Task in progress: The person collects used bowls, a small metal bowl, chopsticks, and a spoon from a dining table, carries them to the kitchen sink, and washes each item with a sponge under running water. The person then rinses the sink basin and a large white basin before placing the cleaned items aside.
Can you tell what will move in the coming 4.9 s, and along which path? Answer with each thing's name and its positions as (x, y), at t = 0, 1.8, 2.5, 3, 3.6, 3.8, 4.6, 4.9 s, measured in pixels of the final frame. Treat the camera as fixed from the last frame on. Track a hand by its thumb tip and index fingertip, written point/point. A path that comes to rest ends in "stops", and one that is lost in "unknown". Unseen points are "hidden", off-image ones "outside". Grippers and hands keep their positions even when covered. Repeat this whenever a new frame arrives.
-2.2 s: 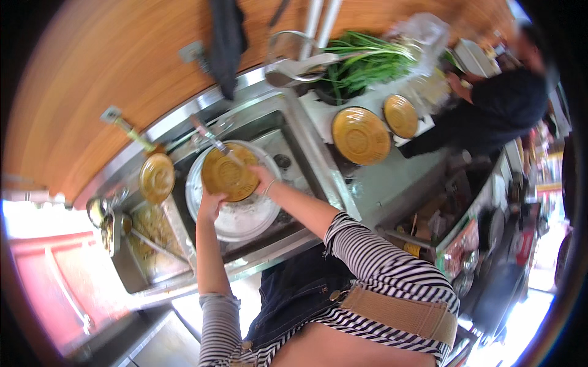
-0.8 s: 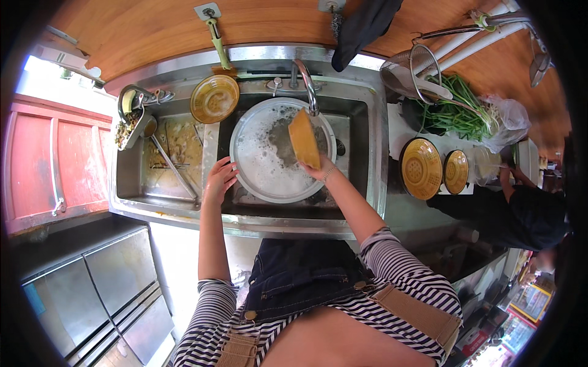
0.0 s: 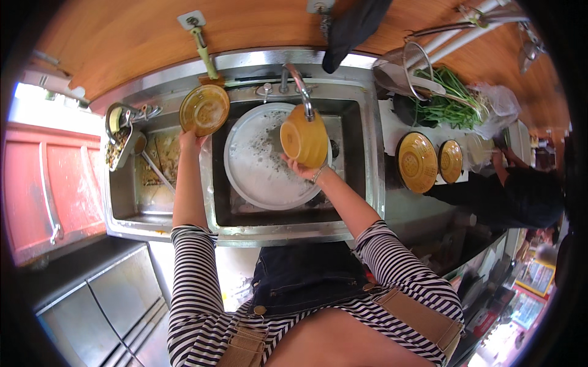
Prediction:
yellow patterned ceramic bowl: (304, 138) (443, 157) (452, 162) stops
yellow patterned ceramic bowl: (204, 110) (299, 130) (296, 143) (307, 148) (310, 139) (301, 142) (291, 135) (309, 141)
left hand: (195, 125)/(190, 122) (293, 142)/(308, 144) (288, 156)/(276, 134) (304, 157)/(287, 125) (302, 108)/(305, 113) (294, 122)/(295, 127) (253, 126)/(251, 123) (265, 98)/(262, 99)
right hand: (300, 145)/(287, 147) (440, 178)/(445, 178) (308, 142)/(299, 139) (311, 141)/(300, 139) (312, 142)/(297, 145) (329, 134)/(314, 130) (299, 115)/(295, 115) (334, 139)/(323, 139)

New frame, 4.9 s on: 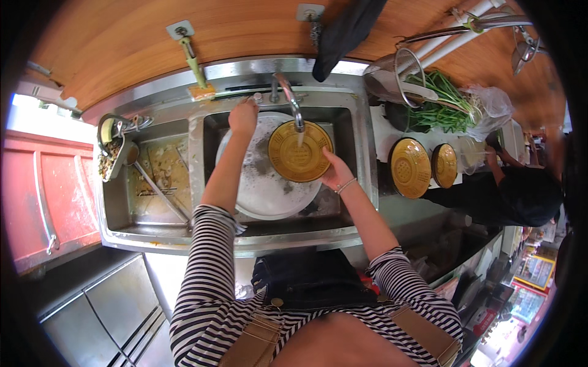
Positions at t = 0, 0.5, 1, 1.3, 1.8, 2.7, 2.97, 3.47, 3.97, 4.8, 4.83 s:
yellow patterned ceramic bowl: (300, 150) (311, 150) (327, 147) (384, 155) (442, 164) stops
bunch of black chopsticks: (156, 192) (156, 192) (156, 192) (156, 192) (156, 192) (156, 192) (156, 192) (147, 193) (139, 192) (166, 175) (166, 177)
left hand: (256, 107)/(253, 108) (242, 93)/(239, 94) (313, 132)/(323, 130) (294, 151)/(296, 147) (255, 192)/(253, 184) (177, 198)/(178, 197) (163, 191)/(165, 194) (154, 187)/(152, 193) (151, 186)/(148, 190) (180, 164)/(180, 170) (181, 167)/(181, 173)
right hand: (326, 148)/(315, 147) (334, 154)/(330, 148) (350, 167)/(357, 146) (398, 169)/(404, 159) (453, 176)/(446, 173) (358, 190)/(354, 196) (213, 190)/(217, 184) (208, 175)/(214, 172) (206, 177)/(211, 172) stops

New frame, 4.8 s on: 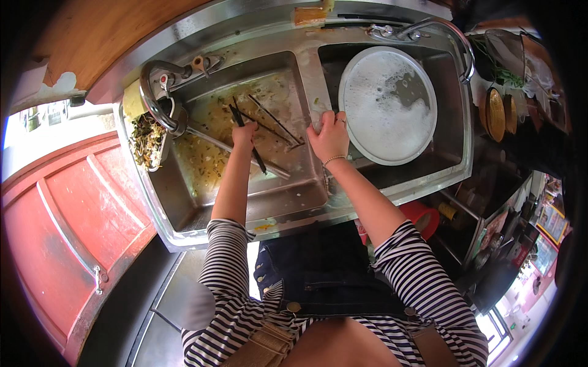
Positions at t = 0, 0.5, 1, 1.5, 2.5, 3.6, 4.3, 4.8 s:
bunch of black chopsticks: (247, 136) (259, 119) (252, 130) (273, 153) (368, 112) (398, 102) (388, 100) (418, 101)
left hand: (251, 119)/(252, 127) (261, 126)/(270, 114) (250, 133)/(253, 124) (269, 153)/(265, 148) (381, 97)/(375, 100) (384, 90)/(372, 85) (379, 97)/(373, 95) (373, 106)/(370, 102)
right hand: (312, 127)/(326, 120) (311, 128)/(325, 120) (312, 126)/(324, 119) (285, 133)/(291, 138) (382, 142)/(380, 140) (397, 95)/(378, 92) (379, 94)/(368, 95) (437, 90)/(418, 83)

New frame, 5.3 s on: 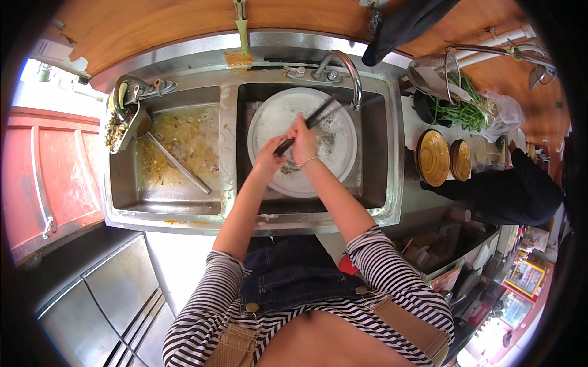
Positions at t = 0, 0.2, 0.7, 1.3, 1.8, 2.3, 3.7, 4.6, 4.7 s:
bunch of black chopsticks: (304, 126) (277, 101) (284, 63) stops
long steel ladle: (173, 159) (173, 159) (175, 156) (182, 149) (186, 150) (190, 150) (195, 121) (193, 128) (193, 129)
left hand: (276, 139)/(284, 140) (238, 140)/(246, 138) (199, 174)/(196, 175) (204, 161)/(205, 160) (170, 166)/(161, 167) (181, 159)/(169, 147) (159, 141)/(161, 147) (156, 140)/(149, 133) (165, 141)/(159, 131)
right hand: (300, 114)/(297, 129) (276, 85)/(272, 101) (299, 53)/(291, 55) (266, 160)/(266, 159) (254, 168)/(255, 160) (205, 165)/(208, 160) (223, 106)/(242, 101) (225, 108)/(245, 103) (225, 108)/(246, 104)

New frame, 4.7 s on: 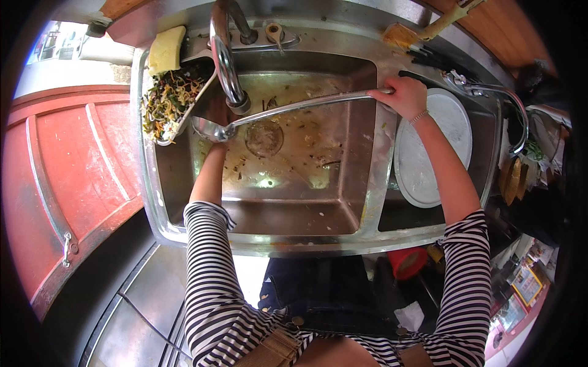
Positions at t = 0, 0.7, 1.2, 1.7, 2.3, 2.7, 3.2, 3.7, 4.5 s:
left hand: (236, 115)/(227, 101) (258, 141)/(244, 129) (297, 168)/(292, 147) (319, 174)/(325, 161) (284, 136)/(278, 123) (325, 103)/(328, 82) (308, 137)/(321, 122) (341, 139)/(343, 120) (258, 132)/(252, 119)

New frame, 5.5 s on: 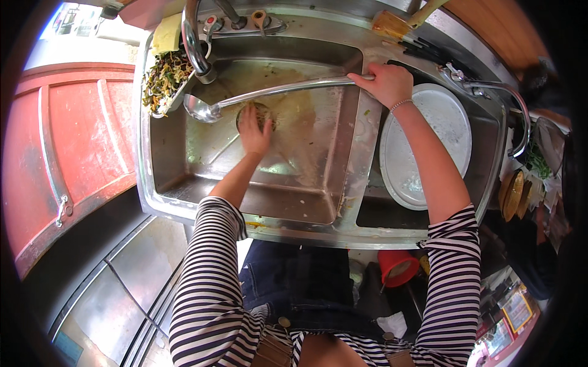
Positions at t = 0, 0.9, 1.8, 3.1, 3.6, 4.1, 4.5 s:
left hand: (263, 120)/(245, 108) (255, 128)/(237, 130) (289, 72)/(268, 58) (281, 113)/(279, 94) (272, 124)/(259, 111) (273, 121)/(265, 118) (272, 120)/(267, 120)

